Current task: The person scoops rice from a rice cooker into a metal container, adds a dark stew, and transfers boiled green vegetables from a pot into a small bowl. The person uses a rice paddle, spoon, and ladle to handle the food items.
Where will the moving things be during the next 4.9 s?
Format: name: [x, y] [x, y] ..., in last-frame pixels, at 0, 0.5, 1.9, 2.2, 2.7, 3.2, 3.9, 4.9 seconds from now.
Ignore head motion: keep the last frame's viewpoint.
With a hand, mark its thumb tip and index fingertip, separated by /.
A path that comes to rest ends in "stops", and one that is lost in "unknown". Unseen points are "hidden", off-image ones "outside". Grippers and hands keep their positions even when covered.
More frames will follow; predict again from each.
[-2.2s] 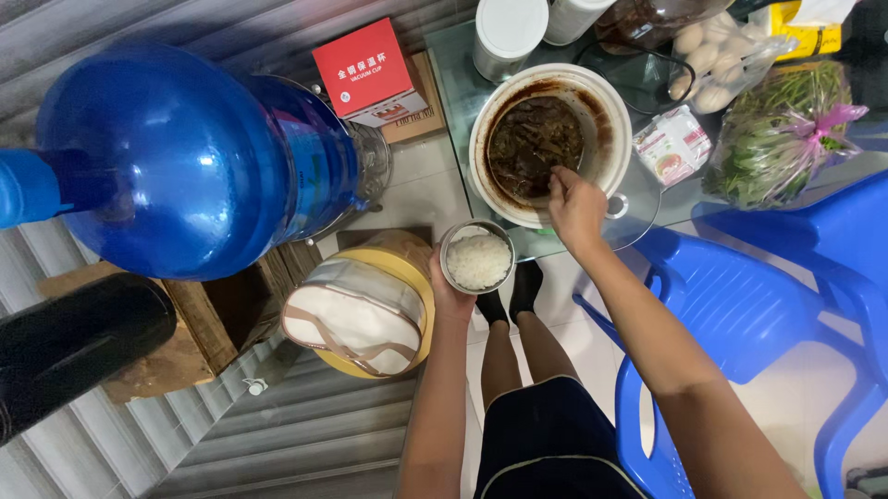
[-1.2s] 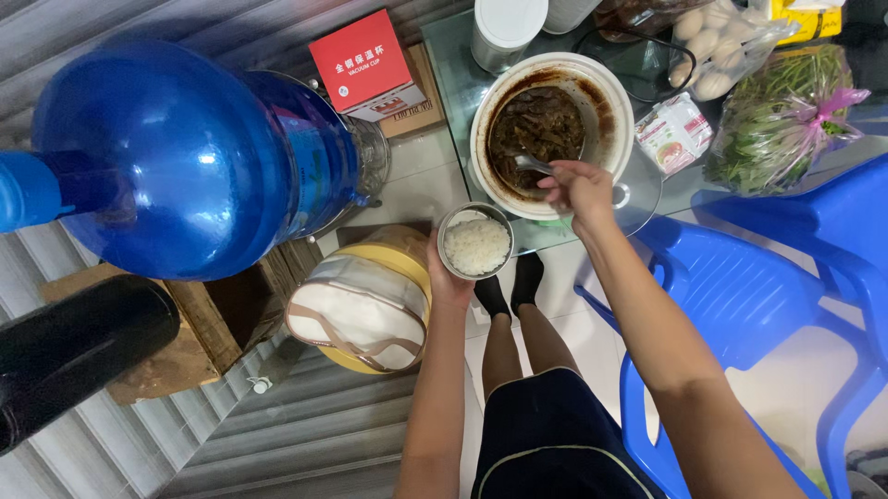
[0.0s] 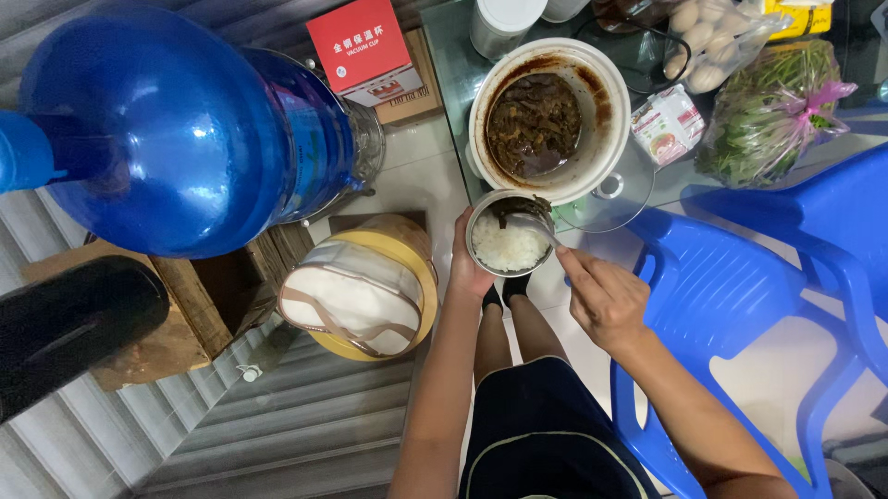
round metal food container: [509, 234] [517, 236] [466, 272] stops
metal spoon: [541, 230] [609, 217] [538, 149] [539, 158] [533, 149] [561, 155] [540, 153] [530, 148]
left hand: [463, 215]/[488, 206] [472, 212]/[497, 206] [425, 260]/[450, 247] stops
right hand: [581, 278]/[564, 248] [641, 243]/[634, 232] [558, 157]/[553, 151] [550, 157]/[544, 149] [553, 163]/[547, 156] [580, 168]/[572, 161] [548, 157]/[544, 146] [537, 169]/[532, 144]

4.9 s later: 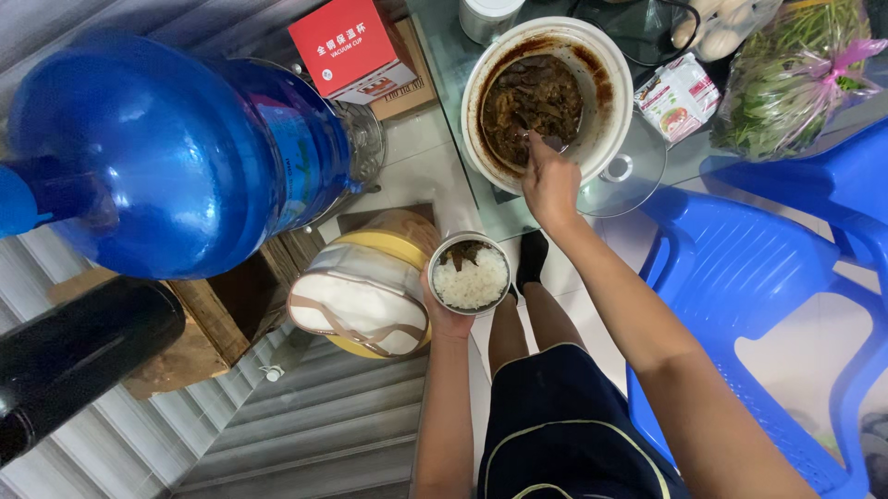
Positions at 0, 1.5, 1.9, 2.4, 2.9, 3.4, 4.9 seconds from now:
round metal food container: [469, 274] [468, 269] [478, 240] [510, 232] [515, 223] [473, 249] [457, 268]
metal spoon: [529, 137] [534, 125] [562, 155] [548, 214] [546, 237] [588, 168] [540, 107]
left hand: [426, 265]/[451, 248] [427, 260]/[450, 244] [433, 234]/[461, 216] [459, 214]/[493, 200] [463, 207]/[494, 192] [425, 242]/[453, 222] [412, 262]/[437, 243]
right hand: [537, 158]/[531, 132] [558, 130]/[550, 123] [595, 171]/[583, 158] [596, 269]/[570, 234] [601, 291]/[572, 257] [621, 202]/[612, 186] [567, 118]/[559, 109]

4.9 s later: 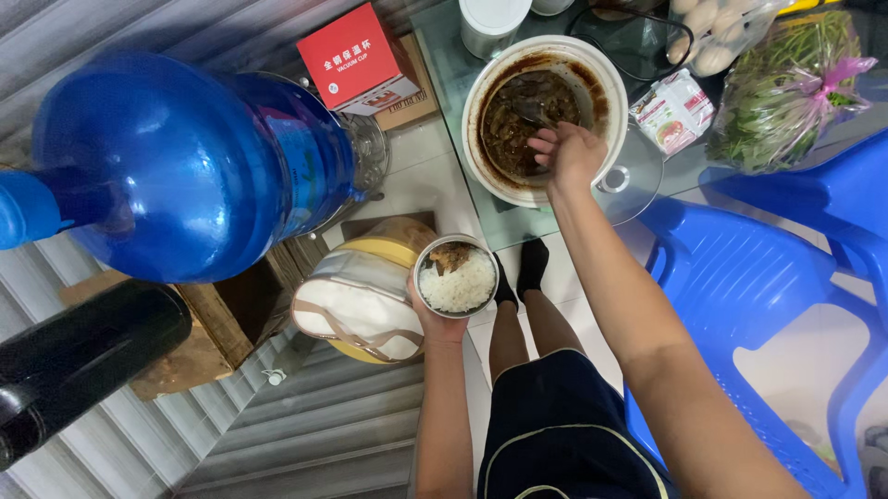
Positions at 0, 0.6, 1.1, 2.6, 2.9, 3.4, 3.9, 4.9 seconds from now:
round metal food container: [457, 276] [457, 276] [460, 274] [526, 324] [479, 376] [420, 428] [366, 434] outside
metal spoon: [540, 119] [532, 114] [532, 104] [574, 382] [644, 351] [577, 149] hidden hidden
left hand: [413, 270]/[438, 251] [414, 268]/[439, 250] [415, 268]/[440, 249] [465, 292]/[504, 278] [420, 353]/[456, 340] [360, 423]/[391, 393] [298, 460]/[319, 414] outside
right hand: [566, 131]/[558, 122] [557, 130]/[553, 118] [557, 120]/[552, 108] [649, 436]/[628, 401] [717, 398]/[698, 364] [584, 179]/[575, 155] [565, 170]/[578, 162] outside

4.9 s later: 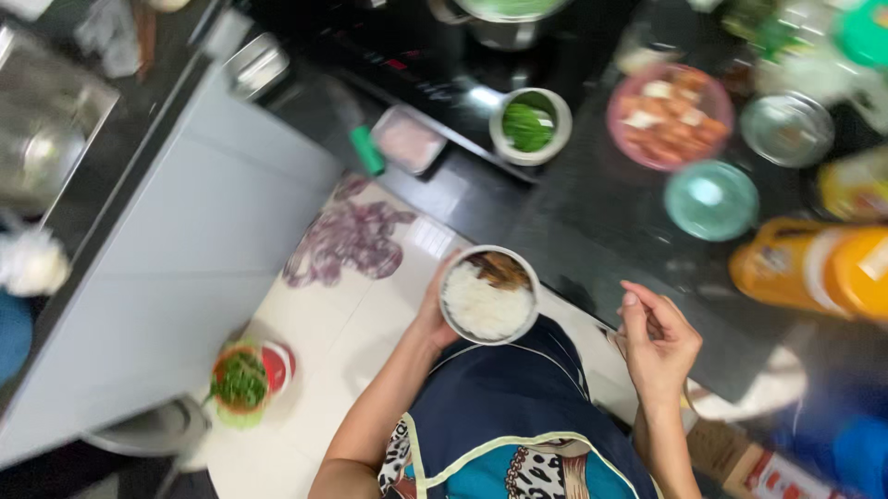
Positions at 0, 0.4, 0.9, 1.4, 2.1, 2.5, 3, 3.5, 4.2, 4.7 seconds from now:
round metal food container: [488, 295] [313, 301] [203, 403] [20, 477] outside outside outside outside [61, 447] [88, 444]
left hand: [454, 254]/[495, 262] [267, 295]/[309, 274] [167, 441]/[181, 396] outside outside outside outside outside [19, 429]/[67, 411] [54, 413]/[107, 405]
right hand: [628, 298]/[625, 286] [435, 229]/[431, 223] [206, 290]/[204, 292] outside outside outside outside outside outside outside

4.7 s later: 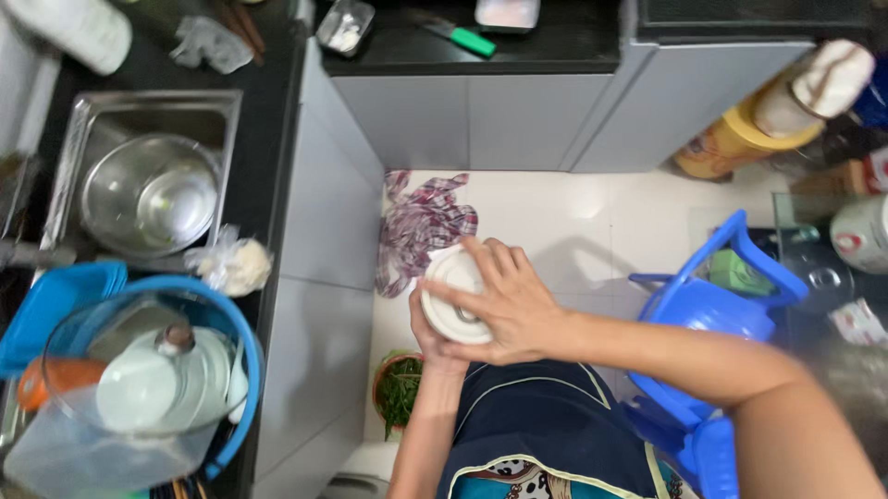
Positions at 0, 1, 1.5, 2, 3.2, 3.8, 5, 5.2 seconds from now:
round metal food container: [461, 298] [560, 202] [614, 105] [695, 27] hidden hidden [748, 29] [748, 29]
round cream container lid: [462, 294] [614, 152] [648, 31] outside hidden hidden hidden outside
glass pot lid with black knob: hidden hidden outside outside outside [246, 68] [251, 88] [251, 88]
pair of long wooden chopsticks: [243, 28] [243, 28] [243, 28] [243, 28] [243, 28] [243, 28] [211, 29] outside
left hand: [415, 283]/[454, 255] [560, 142]/[588, 141] [610, 15]/[639, 16] outside [290, 99]/[290, 102] [171, 51]/[166, 51] [236, 53]/[227, 66] [237, 18]/[237, 33]
right hand: [448, 351]/[422, 279] [616, 194]/[622, 92] [643, 60]/outside outside outside [253, 83]/[227, 71] [313, 59]/[311, 56] outside

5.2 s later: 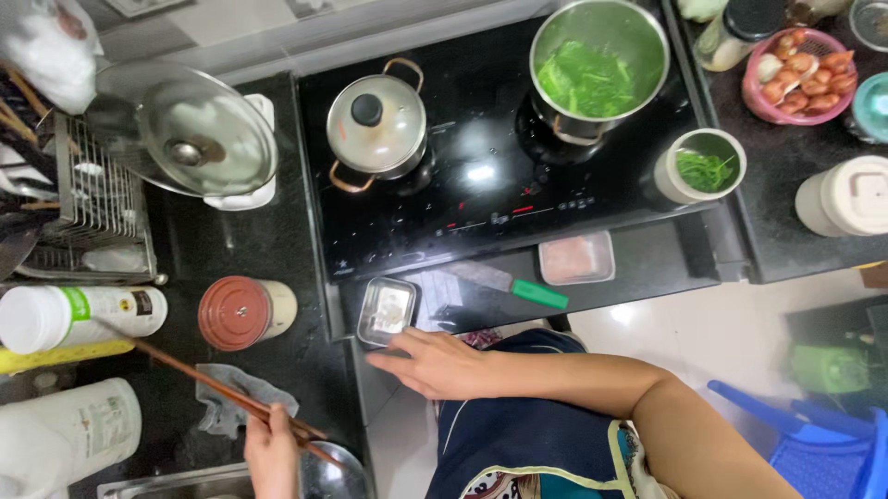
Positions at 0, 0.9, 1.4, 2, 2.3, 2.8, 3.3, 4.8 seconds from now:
pair of long wooden chopsticks: [222, 390] [715, 62] [679, 49] [716, 24] [721, 12] [692, 42] [686, 32] [236, 309]
left hand: [285, 400]/[286, 402] [573, 153]/[553, 155] [570, 141]/[557, 154] [567, 141]/[554, 151] [567, 140]/[555, 150] [568, 140]/[554, 151] [567, 144]/[549, 154] [3, 315]/outside
right hand: [408, 380]/[374, 364] [677, 68]/[676, 64] [642, 64]/[634, 60] [671, 51]/[661, 53] [684, 34]/[676, 31] [650, 54]/[638, 54] [657, 35]/[649, 33] [250, 319]/[226, 310]

